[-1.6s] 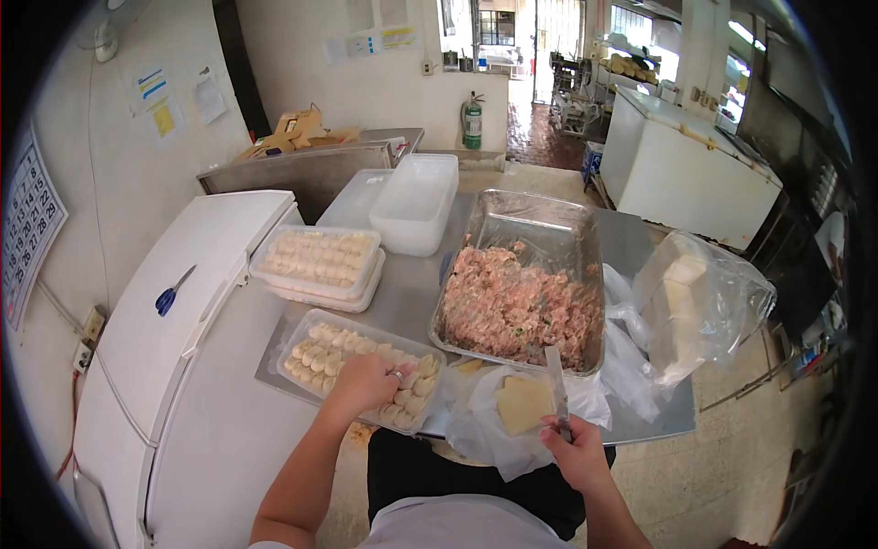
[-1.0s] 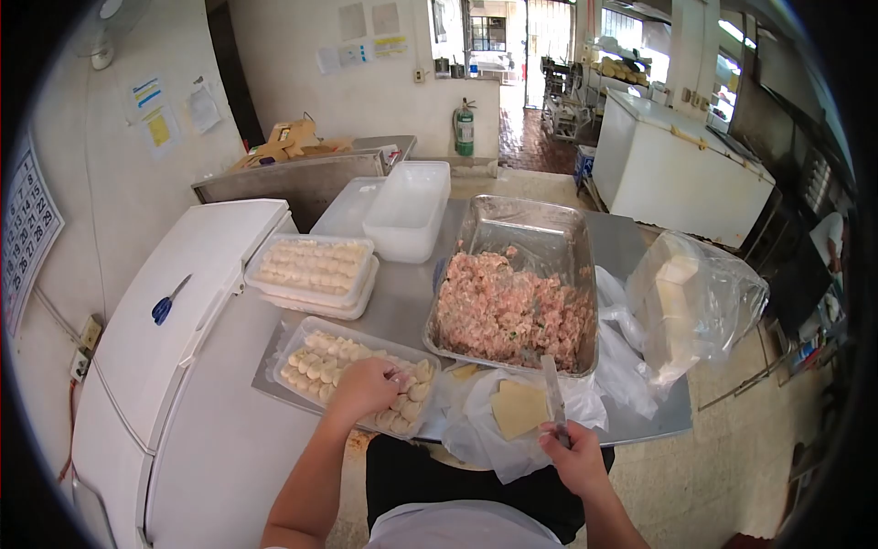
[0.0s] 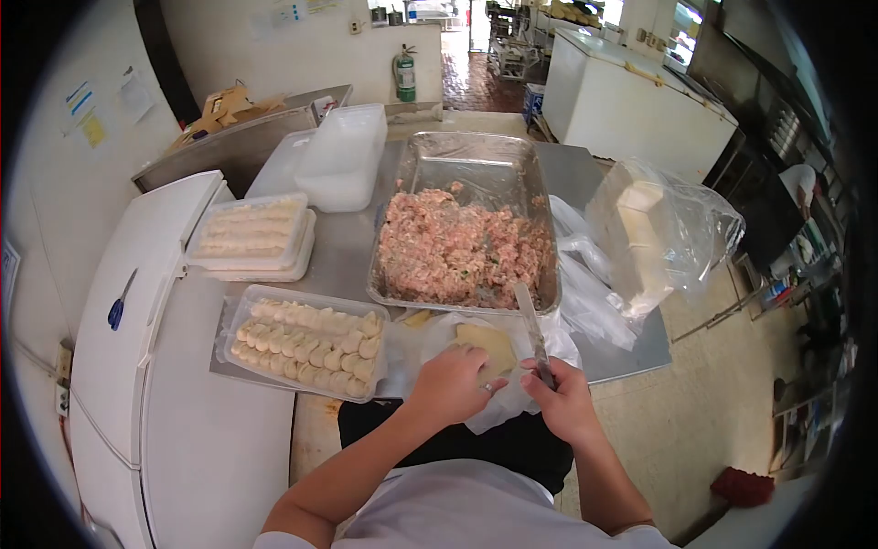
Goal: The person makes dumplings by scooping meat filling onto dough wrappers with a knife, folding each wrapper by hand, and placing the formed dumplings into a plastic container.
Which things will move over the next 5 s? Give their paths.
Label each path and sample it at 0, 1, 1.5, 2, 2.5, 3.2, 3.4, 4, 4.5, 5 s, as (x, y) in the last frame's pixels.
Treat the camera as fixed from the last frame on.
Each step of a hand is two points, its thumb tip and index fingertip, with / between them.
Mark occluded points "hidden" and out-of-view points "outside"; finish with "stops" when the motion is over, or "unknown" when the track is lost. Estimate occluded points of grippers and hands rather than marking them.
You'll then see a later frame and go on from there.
metal knife: (534, 334) (535, 281) (532, 301) (516, 299) (487, 302) (514, 288) (502, 291) (493, 284) (457, 307) (461, 321)
dough wrapper for a dumpling: (484, 349) (471, 368) (462, 354) (430, 337) (438, 304) (405, 301) (404, 296) (401, 299) (403, 302) (392, 311)
left hand: (494, 378)/(482, 368) (463, 351)/(477, 347) (446, 337)/(466, 334) (400, 317)/(431, 314) (406, 289)/(432, 280) (374, 277)/(403, 271) (370, 275)/(401, 270) (368, 278)/(402, 274) (373, 286)/(404, 281) (363, 292)/(399, 287)
right hand: (525, 379)/(524, 371) (577, 295)/(566, 290) (573, 304)/(556, 302) (552, 302)/(541, 298) (520, 324)/(503, 307) (555, 303)/(539, 294) (542, 298)/(525, 293) (533, 292)/(520, 282) (517, 333)/(488, 310) (518, 350)/(488, 325)

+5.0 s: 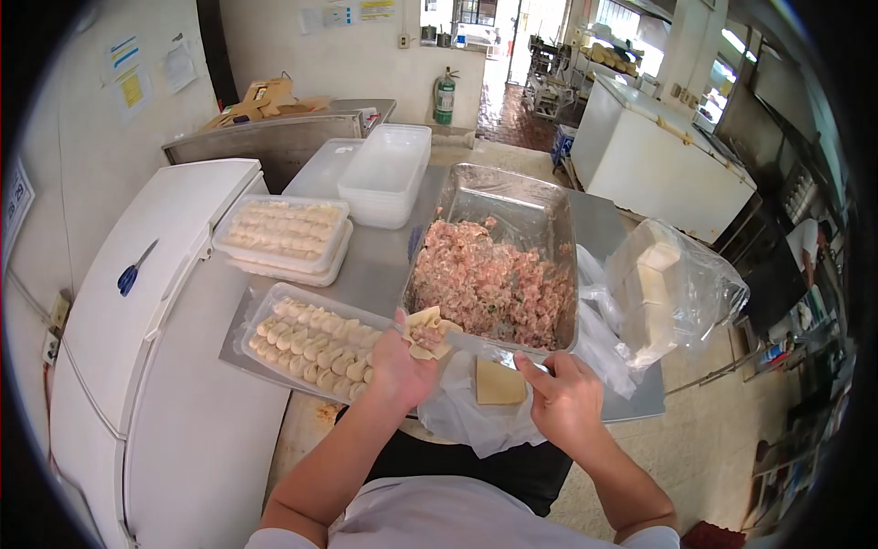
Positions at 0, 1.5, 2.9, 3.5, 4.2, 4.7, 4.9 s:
metal knife: (494, 353) (531, 353) (530, 375) (548, 367) (548, 386) (540, 353) (543, 356)
dough wrapper for a dumpling: (427, 334) (462, 396) (382, 333) hidden hidden hidden hidden
dough wrapper for a dumpling: (499, 380) (499, 380) (499, 380) (499, 380) (508, 379) (509, 384) (483, 372)
left hand: (402, 312)/(437, 312) (485, 422)/(474, 395) (386, 335)/(371, 342) (444, 361)/(435, 354) (510, 381)/(506, 377) (502, 382)/(500, 382) (465, 364)/(472, 364)
right hand: (540, 385)/(519, 360) (488, 404)/(487, 395) (521, 418)/(520, 410) (541, 408)/(540, 400) (543, 420)/(542, 415) (519, 393)/(517, 398) (525, 394)/(522, 399)

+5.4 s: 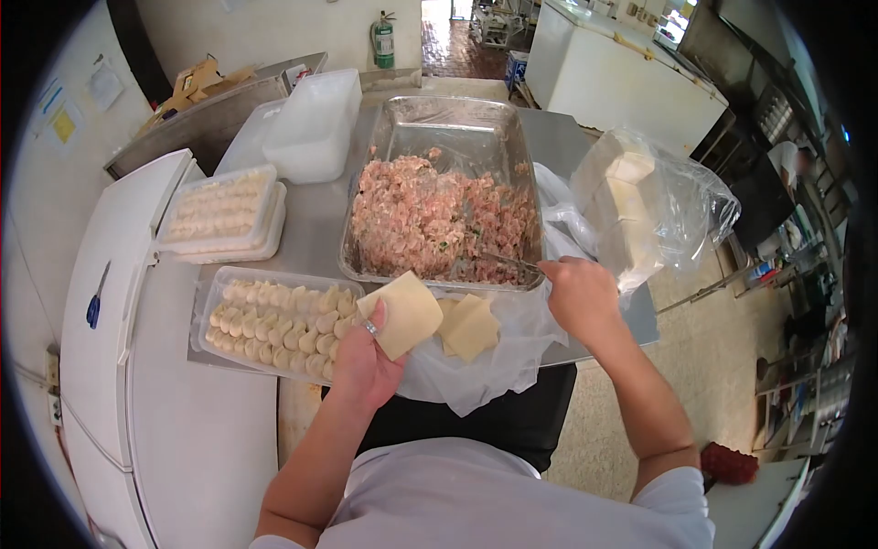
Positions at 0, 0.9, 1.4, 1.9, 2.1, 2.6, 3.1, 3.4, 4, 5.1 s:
metal knife: (517, 262) (490, 268) (457, 265) (439, 281) (443, 287) (441, 308) (445, 341) (453, 354) (494, 314) (486, 328)
dough wrapper for a dumpling: (401, 314) (384, 290) (409, 264) (402, 274) (384, 278) (389, 272) (360, 340) (424, 382) (410, 387) (297, 318)
left hand: (375, 301)/(397, 291) (344, 274)/(380, 265) (371, 252)/(399, 242) (364, 259)/(392, 253) (350, 264)/(384, 251) (382, 304)/(383, 279) (393, 356)/(374, 335) (455, 403)/(433, 384) (441, 392)/(427, 398) (307, 315)/(299, 328)
right hand: (560, 282)/(550, 273) (529, 270)/(515, 263) (507, 290)/(483, 269) (502, 318)/(469, 291) (502, 321)/(470, 296) (476, 339)/(454, 319) (521, 361)/(491, 342) (452, 395)/(451, 385) (471, 373)/(467, 374) (472, 380)/(469, 380)

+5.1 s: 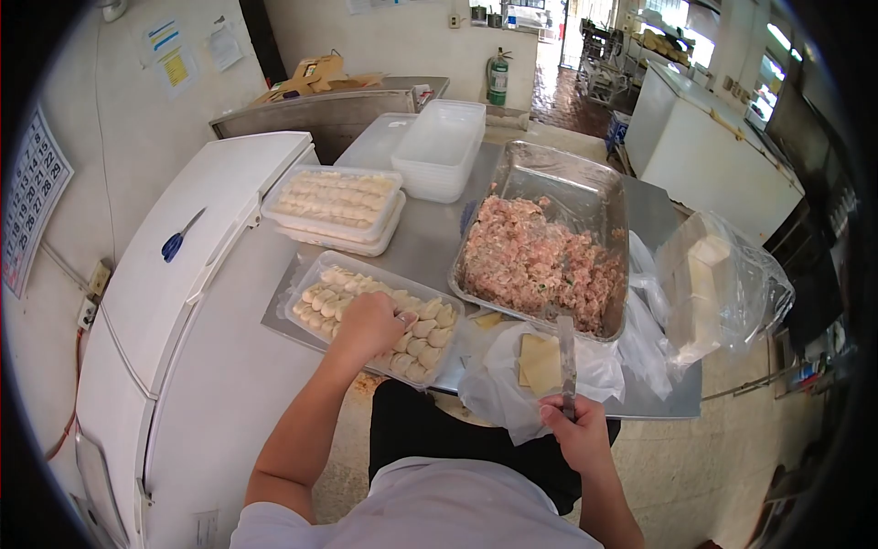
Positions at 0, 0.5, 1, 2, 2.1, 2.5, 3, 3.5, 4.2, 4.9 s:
metal knife: (568, 365) (571, 362) (598, 343) (619, 319) (621, 319) (616, 324) (592, 305) (589, 306) (582, 311) (542, 320)
dough wrapper for a dumpling: (542, 362) (542, 362) (549, 361) (523, 382) (524, 385) (515, 369) (503, 342) (482, 336) (482, 334) (510, 314)
left hand: (411, 316)/(397, 325) (408, 307)/(390, 326) (558, 385)/(554, 375) (519, 364)/(528, 365) (521, 367)/(532, 367) (518, 353)/(529, 355) (490, 306)/(515, 315) (464, 298)/(495, 309) (461, 301)/(496, 305) (482, 288)/(510, 286)
right hand: (545, 408)/(541, 407) (548, 406)/(544, 407) (589, 376)/(586, 378) (654, 337)/(646, 333) (649, 335)/(646, 335) (647, 332)/(646, 335) (625, 321)/(619, 317) (624, 319)/(620, 318) (610, 320)/(600, 321) (575, 355)/(560, 331)

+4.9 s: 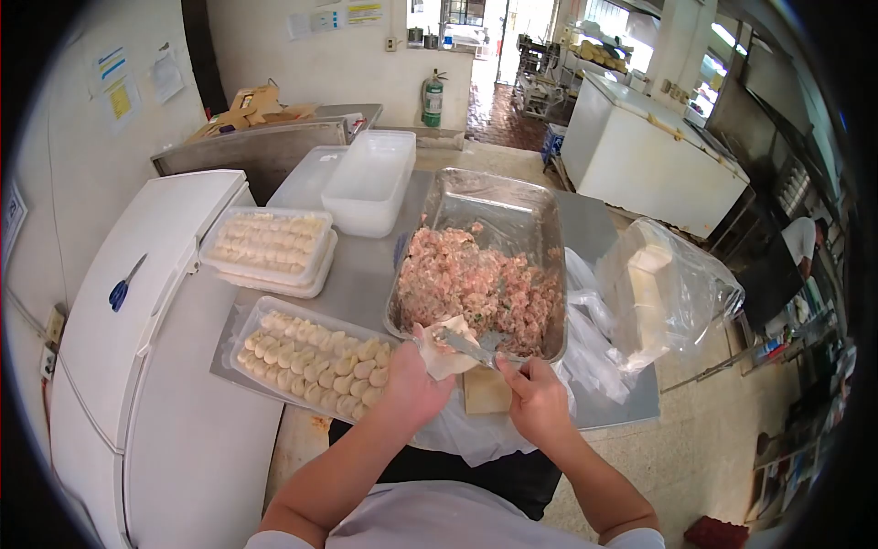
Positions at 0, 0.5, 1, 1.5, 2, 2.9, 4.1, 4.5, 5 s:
metal knife: (479, 353) (478, 362) (489, 379) (478, 394) (504, 407) (511, 373) (524, 380) (538, 381) (541, 385)
dough wrapper for a dumpling: (447, 347) (443, 347) (455, 343) (446, 354) (434, 393) (373, 372) (337, 347) (346, 346) hidden
left hand: (416, 327)/(444, 322) (415, 324)/(440, 322) (428, 328)/(448, 325) (448, 389)/(440, 384) (457, 411)/(444, 393) (398, 371)/(387, 380) (340, 349)/(333, 354) (350, 348)/(340, 353) (490, 393)/(488, 381)
right hand: (516, 383)/(498, 362) (520, 395)/(503, 372) (502, 401)/(494, 387) (493, 416)/(482, 399) (547, 432)/(535, 413) (485, 418)/(483, 417) (504, 422)/(502, 422) (518, 423)/(515, 424) (525, 425)/(522, 424)

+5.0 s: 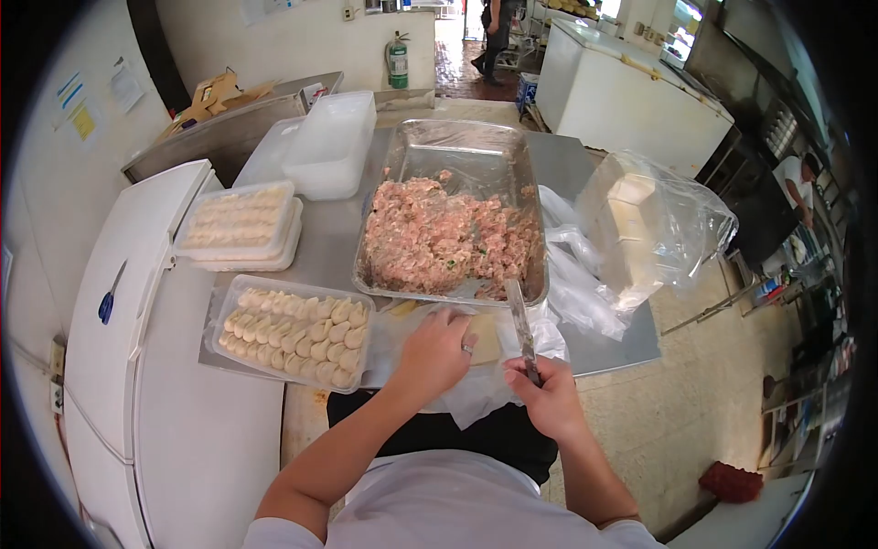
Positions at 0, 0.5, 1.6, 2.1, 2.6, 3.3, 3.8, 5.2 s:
metal knife: (521, 329) (553, 285) (527, 271) (505, 287) (508, 269) (476, 283) (471, 279) (435, 275)
dough wrapper for a dumpling: (479, 338) (474, 342) (391, 308) (380, 310) (366, 307) (378, 287) (386, 278) (390, 279)
left hand: (469, 343)/(466, 330) (478, 374)/(463, 359) (364, 290)/(392, 286) (347, 285)/(378, 279) (336, 283)/(370, 276) (346, 260)/(377, 257) (350, 266)/(375, 255) (358, 257)/(388, 251)
right hand: (509, 374)/(507, 374) (570, 335)/(563, 319) (556, 277)/(542, 273) (546, 296)/(547, 296) (544, 276)/(529, 271) (512, 294)/(496, 286) (529, 309)/(500, 285) (488, 299)/(464, 277)

